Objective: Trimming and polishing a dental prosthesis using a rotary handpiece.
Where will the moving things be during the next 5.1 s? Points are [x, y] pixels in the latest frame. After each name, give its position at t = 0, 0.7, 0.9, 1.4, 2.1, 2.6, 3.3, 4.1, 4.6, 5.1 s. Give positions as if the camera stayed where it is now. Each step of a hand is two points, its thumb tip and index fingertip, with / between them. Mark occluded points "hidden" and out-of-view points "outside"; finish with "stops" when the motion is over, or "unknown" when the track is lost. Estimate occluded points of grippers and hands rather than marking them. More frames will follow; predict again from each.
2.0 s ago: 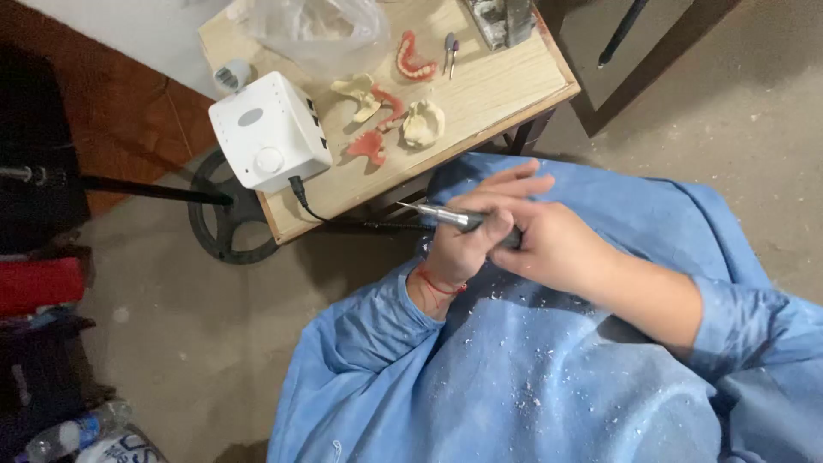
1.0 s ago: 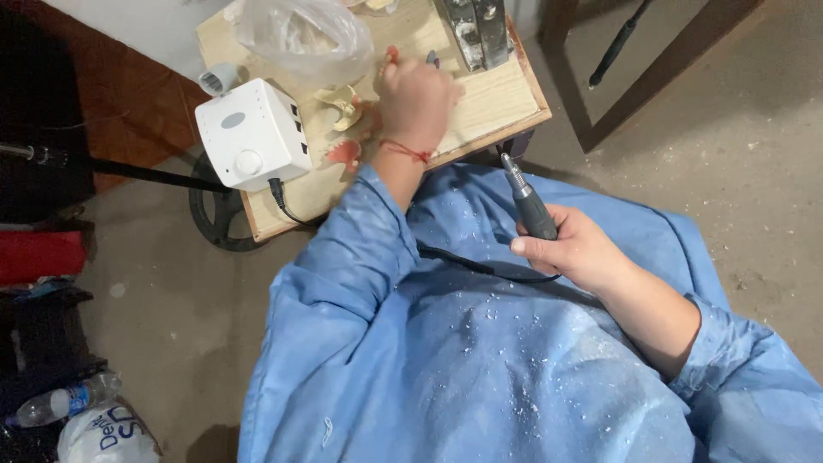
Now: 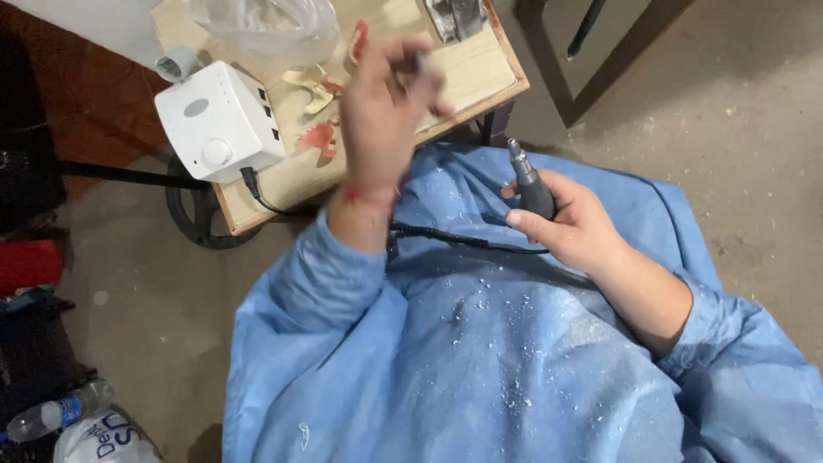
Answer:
rotary handpiece with dark grip: [535, 194] [519, 223] [519, 222] [519, 221] [517, 217] [523, 212] [594, 197] [552, 223] [519, 222] [556, 229]
gray rubber polishing bit: [420, 63] [450, 174] [446, 172] [440, 173] [451, 170] [471, 164] [617, 104] [562, 167] [505, 180] [566, 192]
pink partial denture with palate plate: [319, 138] [319, 138] [319, 138] [319, 138] [319, 138] [319, 138] [319, 138] [314, 147] [428, 210] [496, 263]
left hand: [441, 70]/[429, 49] [480, 176]/[451, 153] [476, 173]/[450, 150] [471, 173]/[445, 151] [476, 176]/[449, 157] [494, 169]/[473, 151] [258, 122]/[247, 55] [293, 138]/[299, 132] [424, 215]/[416, 211] [509, 296]/[504, 217]
right hand: [509, 218]/[509, 195] [495, 245]/[496, 226] [494, 244]/[495, 226] [494, 243]/[495, 226] [505, 231]/[519, 222] [513, 216]/[522, 214] [582, 190]/[574, 190] [529, 219]/[533, 239] [483, 233]/[478, 198] [511, 231]/[520, 239]

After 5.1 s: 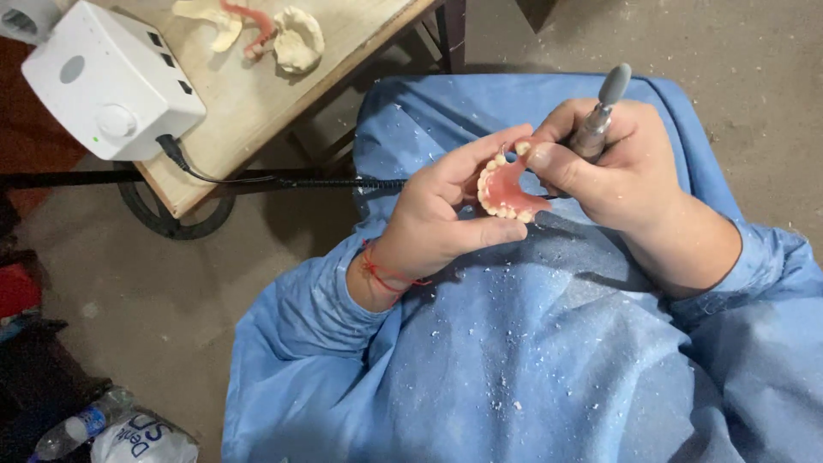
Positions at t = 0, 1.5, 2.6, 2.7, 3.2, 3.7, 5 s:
rotary handpiece with dark grip: [586, 144] [587, 189] [585, 195] stops
gray rubber polishing bit: [615, 85] [536, 169] [524, 182] stops
pink partial denture with palate plate: [508, 190] [522, 179] stops
left hand: [525, 230]/[521, 130] [531, 213]/[542, 149] [532, 214]/[540, 149] [531, 215]/[539, 148] [528, 215]/[541, 156] [526, 214]/[538, 154] [525, 211]/[536, 150]
right hand: [528, 149]/[539, 159] [566, 203]/[597, 209] [564, 205]/[602, 195] [563, 213]/[610, 200] [553, 213]/[615, 203] [553, 213]/[620, 203] [550, 208]/[623, 205]

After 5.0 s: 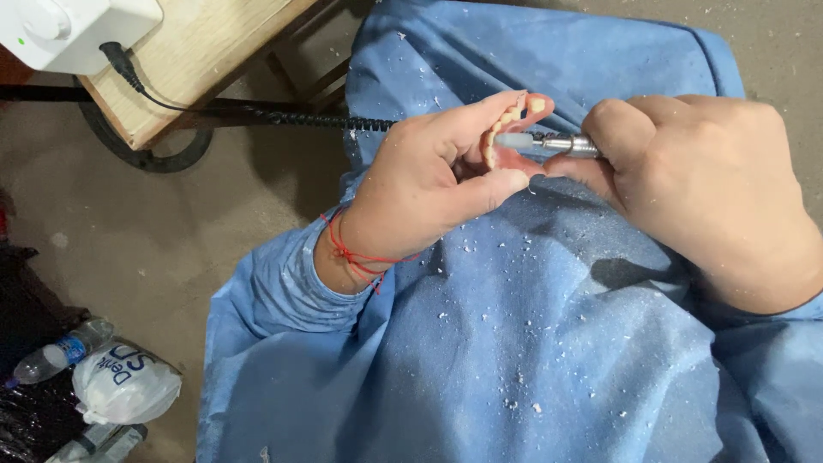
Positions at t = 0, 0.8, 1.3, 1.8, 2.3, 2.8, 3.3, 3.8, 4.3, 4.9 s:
rotary handpiece with dark grip: [592, 147] [589, 152] [586, 149] [587, 143] [586, 141] [591, 141] [590, 138] [630, 132] [659, 118] [659, 119]
gray rubber polishing bit: [514, 140] [510, 151] [513, 145] [519, 132] [518, 126] [523, 122] [524, 120] [587, 106] [663, 52] [628, 84]
pink partial denture with palate plate: [514, 145] [514, 142] [512, 135] [510, 139] [509, 135] [510, 133] [509, 132] [518, 119] [548, 146] [541, 128]
left hand: [518, 175]/[530, 96] [520, 174]/[539, 103] [519, 175]/[536, 100] [516, 177]/[541, 97] [519, 169]/[542, 91] [515, 174]/[540, 86] [512, 173]/[537, 82] [532, 170]/[541, 71] [552, 203]/[567, 108] [537, 171]/[553, 93]
right hand: [549, 164]/[636, 153] [548, 167]/[635, 158] [549, 168]/[624, 150] [553, 164]/[609, 144] [549, 163]/[604, 141] [550, 163]/[595, 138] [553, 162]/[602, 140] [594, 157]/[603, 124] [592, 105]/[593, 113] [604, 116]/[636, 97]

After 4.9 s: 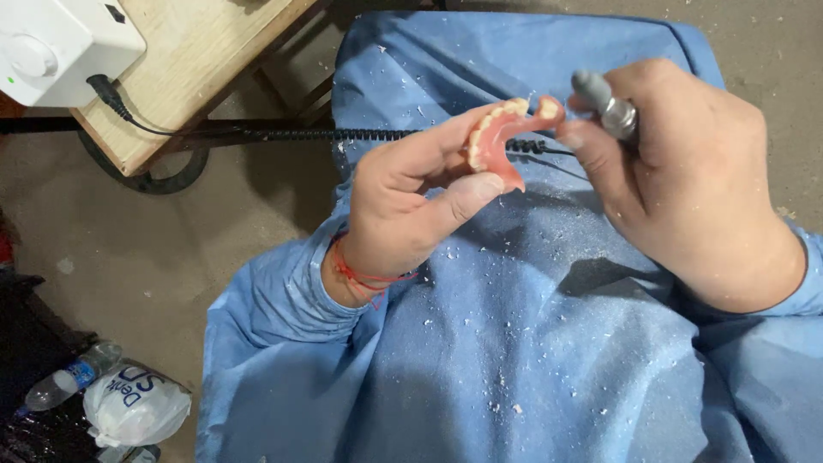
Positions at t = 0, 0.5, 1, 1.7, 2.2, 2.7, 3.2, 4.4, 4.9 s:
rotary handpiece with dark grip: [622, 121] [574, 148] [564, 143] [560, 148] [564, 139] [559, 151] [558, 141] [550, 153] [547, 144]
gray rubber polishing bit: [590, 89] [512, 130] [505, 124] [498, 135] [506, 117] [496, 141] [503, 120] [489, 148] [495, 131]
pink partial denture with palate plate: [502, 139] [496, 130] [490, 125] [490, 126] [490, 130] [493, 130] [487, 129] stops
left hand: [500, 181]/[511, 105] [499, 176]/[499, 106] [498, 167]/[503, 96] [491, 165]/[496, 104] [496, 168]/[490, 103] [495, 172]/[498, 108] [492, 171]/[489, 104] [481, 171]/[501, 103] [480, 168]/[496, 96]
right hand: [570, 121]/[599, 101] [521, 170]/[576, 139] [511, 164]/[575, 147] [510, 168]/[583, 157] [511, 165]/[563, 144] [508, 173]/[568, 143] [510, 165]/[544, 134] [500, 179]/[567, 159] [501, 169]/[557, 156]

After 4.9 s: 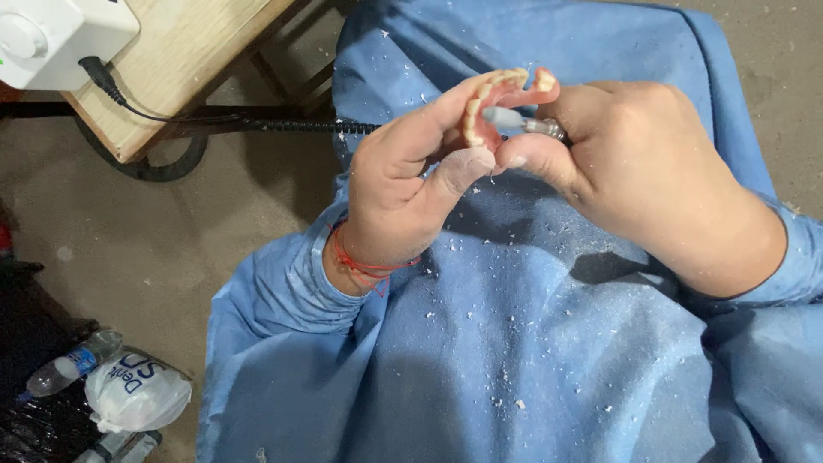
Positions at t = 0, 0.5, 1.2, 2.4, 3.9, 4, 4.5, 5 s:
rotary handpiece with dark grip: [557, 131] [562, 120] [552, 125] [602, 117] [569, 137] [569, 137] [596, 117] [607, 101]
gray rubber polishing bit: [503, 117] [516, 95] [505, 104] [590, 87] [508, 132] [508, 131] [567, 92] [601, 46]
pink partial denture with palate plate: [495, 105] [494, 108] [490, 106] [515, 124] [483, 131] [484, 132] [498, 142] [528, 102]
left hand: [490, 152]/[507, 77] [486, 150]/[501, 79] [490, 153]/[501, 75] [490, 152]/[519, 65] [467, 147]/[501, 112] [470, 149]/[503, 113] [497, 139]/[466, 148] [527, 208]/[487, 86]
right hand: [508, 156]/[567, 144] [505, 146]/[553, 138] [505, 149]/[533, 140] [535, 110]/[588, 153] [500, 159]/[582, 140] [498, 160]/[587, 143] [534, 132]/[537, 110] [553, 100]/[566, 134]

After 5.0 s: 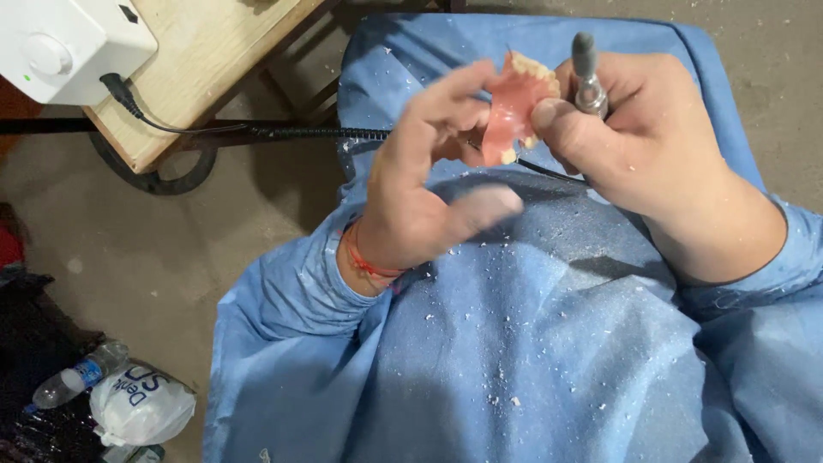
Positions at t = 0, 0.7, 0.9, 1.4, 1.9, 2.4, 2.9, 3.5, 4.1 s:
rotary handpiece with dark grip: [592, 105] [591, 109] [580, 122] [563, 134] [563, 137] [555, 144] [544, 150] [557, 153] [555, 142]
gray rubber polishing bit: [584, 55] [532, 103] [514, 124] [500, 136] [503, 139] [495, 141] [483, 152] [474, 159] [478, 142]
pink partial denture with palate plate: [517, 107] [495, 149] [491, 161] [486, 169] [489, 174] [488, 172] [482, 168] stops
left hand: [517, 205]/[478, 92] [505, 221]/[485, 99] [509, 225]/[487, 113] [498, 228]/[486, 123] [497, 233]/[494, 129] [509, 224]/[493, 134] [516, 214]/[484, 149] [515, 208]/[486, 148] [508, 202]/[486, 135]
right hand: [541, 105]/[554, 137] [545, 141]/[578, 99] [535, 158]/[588, 115] [526, 174]/[573, 128] [528, 180]/[574, 126] [516, 176]/[581, 137] [509, 168]/[583, 146] [500, 162]/[578, 151] [491, 155]/[578, 144]

